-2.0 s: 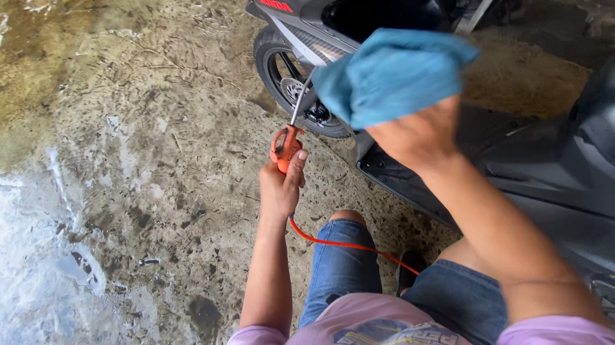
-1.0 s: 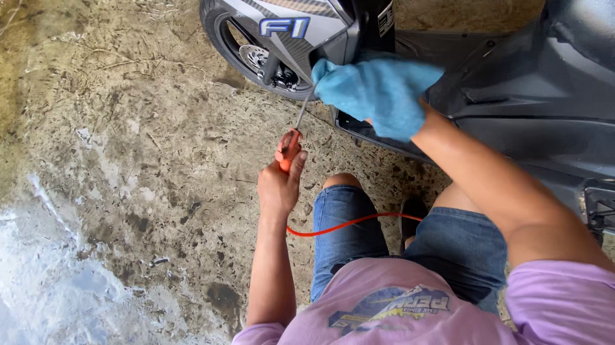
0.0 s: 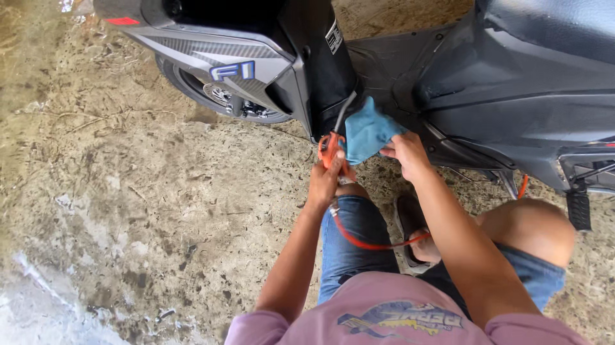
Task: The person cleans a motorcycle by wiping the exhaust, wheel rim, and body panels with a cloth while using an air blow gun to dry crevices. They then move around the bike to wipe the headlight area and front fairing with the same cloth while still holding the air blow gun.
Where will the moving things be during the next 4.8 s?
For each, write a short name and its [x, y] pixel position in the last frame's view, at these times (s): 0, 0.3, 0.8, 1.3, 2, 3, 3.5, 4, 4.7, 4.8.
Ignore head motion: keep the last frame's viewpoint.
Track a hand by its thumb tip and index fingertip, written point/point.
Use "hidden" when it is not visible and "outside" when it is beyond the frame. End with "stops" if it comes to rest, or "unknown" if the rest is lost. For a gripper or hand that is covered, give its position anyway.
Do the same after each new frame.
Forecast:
blue cleaning cloth: [367, 131] [372, 129] [390, 120] [282, 158] [305, 101] [330, 104] [322, 109] [336, 119] [343, 93] [332, 93]
orange air blow gun with hose: [332, 149] [344, 140] [388, 131] [379, 153] [350, 156] [342, 156] [348, 170] [352, 141] [311, 113] [284, 113]
left hand: [342, 152]/[347, 160] [345, 136]/[364, 141] [393, 140]/[387, 137] [272, 169]/[273, 156] [293, 96]/[295, 90] [325, 83]/[334, 88] [313, 86]/[324, 88] [331, 77]/[347, 84] [342, 92]/[349, 100] [330, 90]/[339, 98]
right hand: [390, 133]/[380, 134] [375, 143]/[363, 147] [394, 154]/[397, 143] [373, 166]/[366, 149] [347, 172]/[361, 176] [334, 170]/[351, 175] [337, 177]/[348, 161] [343, 151]/[349, 150] [296, 127]/[309, 130] [277, 125]/[290, 125]

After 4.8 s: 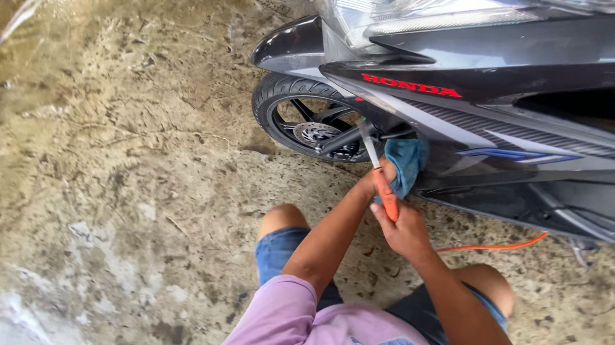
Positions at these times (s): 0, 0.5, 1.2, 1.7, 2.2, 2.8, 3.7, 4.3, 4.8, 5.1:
blue cleaning cloth: [406, 161] [400, 166] [197, 15] [237, 52] [221, 65] [322, 134] [320, 145] [298, 136] [263, 126] [288, 120]
orange air blow gun with hose: [384, 192] [310, 145] [274, 168] [330, 163] [312, 155] [344, 189] [336, 197] [321, 195] [313, 190] [303, 190]
left hand: [406, 159]/[411, 167] [390, 155]/[399, 168] [226, 33]/[229, 18] [268, 53]/[265, 25] [284, 80]/[281, 53] [337, 154]/[346, 143] [332, 132]/[336, 124] [313, 147]/[313, 131] [247, 123]/[253, 116] [304, 129]/[302, 121]
right hand: [378, 206]/[386, 204] [294, 164]/[304, 173] [263, 177]/[276, 166] [311, 170]/[324, 172] [296, 160]/[312, 148] [323, 192]/[327, 199] [321, 198]/[324, 204] [310, 200]/[316, 205] [301, 197]/[308, 204] [292, 195]/[301, 197]

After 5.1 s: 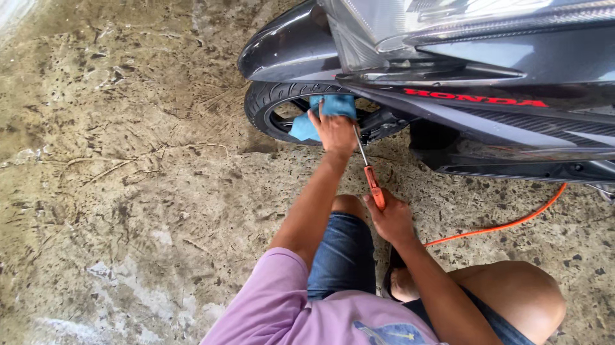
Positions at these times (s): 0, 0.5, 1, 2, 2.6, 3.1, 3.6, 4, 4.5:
blue cleaning cloth: [325, 113] [295, 120] [337, 124] [441, 165] [398, 160] [306, 141] [328, 111] [281, 115] [320, 100]
orange air blow gun with hose: [374, 186] [395, 184] [414, 187] [463, 232] [401, 206] [390, 167] [376, 171] [375, 170] [372, 176]
left hand: [345, 118]/[340, 109] [314, 111]/[312, 117] [331, 139]/[335, 125] [476, 175]/[482, 160] [406, 170]/[405, 154] [311, 133]/[315, 140] [321, 115]/[318, 117] [259, 120]/[272, 104] [323, 98]/[329, 93]
right hand: [366, 195]/[371, 193] [384, 193]/[388, 204] [400, 195]/[400, 206] [447, 229]/[469, 218] [395, 213]/[400, 220] [378, 173]/[379, 189] [364, 183]/[364, 195] [360, 180]/[361, 194] [360, 185]/[362, 200]

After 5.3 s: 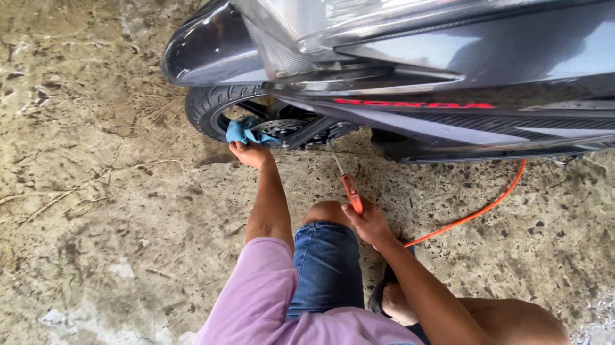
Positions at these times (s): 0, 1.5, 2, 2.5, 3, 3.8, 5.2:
blue cleaning cloth: [247, 132] [287, 133] [306, 123] [322, 135] [346, 142] [544, 192] outside
orange air blow gun with hose: [352, 193] [357, 195] [366, 205] [407, 228] [376, 223] [538, 225] outside
left hand: [244, 137]/[235, 131] [302, 142]/[299, 132] [288, 114]/[306, 111] [308, 125]/[324, 108] [316, 145]/[332, 114] [525, 181]/[538, 157] outside
right hand: [344, 205]/[349, 205] [352, 209]/[360, 217] [363, 215]/[367, 213] [393, 228]/[395, 232] [378, 233]/[377, 224] [534, 242]/[526, 240] outside

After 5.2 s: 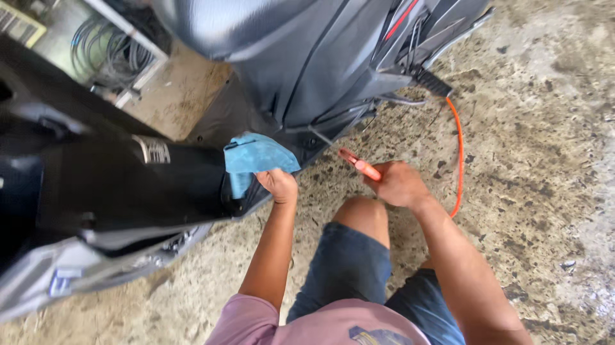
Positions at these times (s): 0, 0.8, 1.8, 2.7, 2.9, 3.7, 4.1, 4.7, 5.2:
blue cleaning cloth: [258, 158] [311, 71] [326, 52] [383, 62] [393, 47] outside outside outside outside
orange air blow gun with hose: [359, 164] [401, 85] [409, 79] [438, 48] [437, 39] outside outside outside outside
left hand: [268, 157]/[273, 148] [350, 77]/[350, 58] [351, 63]/[345, 53] [406, 69]/[403, 58] [423, 61]/[420, 46] outside outside outside outside
right hand: [368, 171]/[377, 173] [391, 98]/[398, 114] [415, 92]/[415, 97] [444, 63]/[449, 67] [449, 53]/[446, 54] outside/[492, 10] [485, 1]/[488, 9] outside/[482, 9] outside/[483, 1]

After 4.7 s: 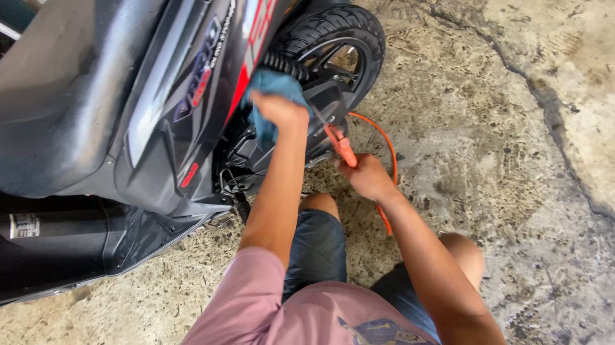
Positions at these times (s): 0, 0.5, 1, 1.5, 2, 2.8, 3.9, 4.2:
blue cleaning cloth: [276, 99] [277, 87] [287, 104] [353, 47] [374, 24] outside outside outside
orange air blow gun with hose: [340, 145] [346, 144] [363, 109] [404, 91] [405, 93] outside outside outside
left hand: [250, 92]/[259, 78] [237, 69]/[235, 60] [255, 97]/[261, 111] [338, 56]/[344, 45] [352, 34]/[363, 20] [321, 8]/outside outside outside
right hand: [338, 165]/[350, 174] [348, 164]/[354, 165] [362, 127]/[373, 133] [384, 102]/[386, 122] [389, 102]/[390, 120] outside/[414, 10] outside outside

